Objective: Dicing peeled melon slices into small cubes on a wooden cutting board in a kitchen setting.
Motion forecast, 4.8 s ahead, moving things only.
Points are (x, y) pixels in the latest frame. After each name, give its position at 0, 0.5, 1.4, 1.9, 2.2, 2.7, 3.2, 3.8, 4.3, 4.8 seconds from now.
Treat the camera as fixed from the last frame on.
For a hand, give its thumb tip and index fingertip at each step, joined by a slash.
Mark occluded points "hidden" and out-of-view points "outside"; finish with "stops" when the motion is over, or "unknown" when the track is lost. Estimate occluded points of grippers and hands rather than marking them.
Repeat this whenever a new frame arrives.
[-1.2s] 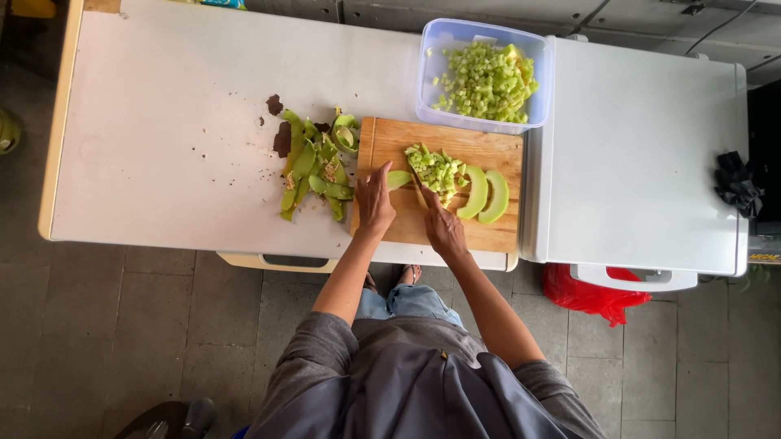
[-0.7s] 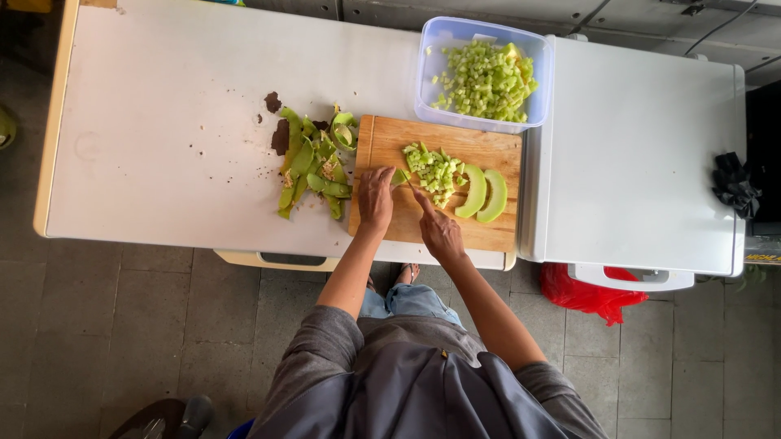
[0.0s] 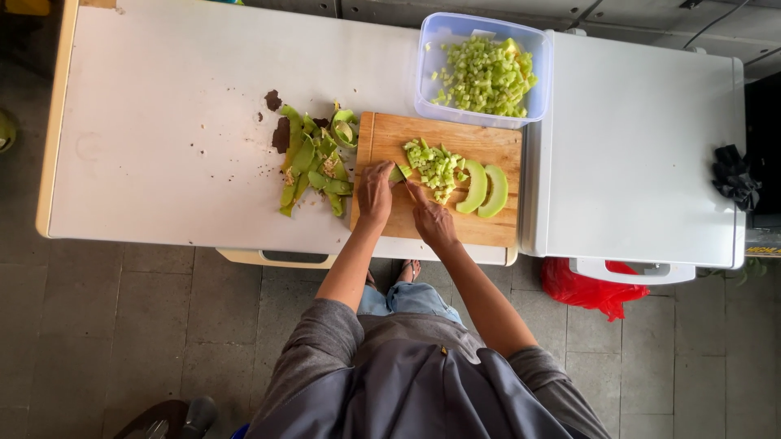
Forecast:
small kitchen knife: (406, 182) (403, 185) (394, 186) (390, 186) (387, 187) (385, 191) (386, 189) (399, 186) (403, 192) (387, 192)
peeled green melon slice: (394, 174) (393, 176) (389, 178) (385, 179) (381, 181) (378, 184) (375, 186) (374, 187) (381, 182) (383, 185)
left hand: (393, 181)/(392, 165) (392, 180)/(390, 165) (385, 184)/(384, 170) (386, 187)/(382, 171) (385, 188)/(378, 173) (382, 191)/(376, 176) (375, 196)/(371, 178) (376, 194)/(372, 179) (383, 191)/(377, 176) (383, 191)/(380, 180)
right hand: (418, 208)/(408, 182) (414, 209)/(404, 186) (405, 214)/(396, 190) (402, 214)/(393, 192) (400, 217)/(391, 198) (398, 219)/(388, 199) (398, 220)/(390, 201) (410, 214)/(401, 195) (416, 221)/(406, 202) (402, 218)/(390, 195)

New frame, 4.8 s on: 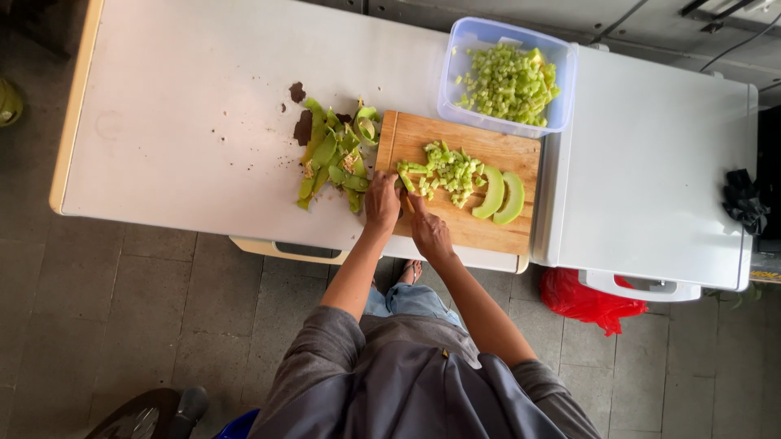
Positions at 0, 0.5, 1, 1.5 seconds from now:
small kitchen knife: (405, 190) (405, 193) (440, 196) (441, 201)
left hand: (398, 189)/(396, 178) (396, 190)/(393, 178) (416, 186)/(417, 176) (399, 171)/(409, 166)
right hand: (418, 218)/(408, 194) (418, 224)/(409, 197) (444, 219)/(443, 203) (450, 215)/(451, 215)

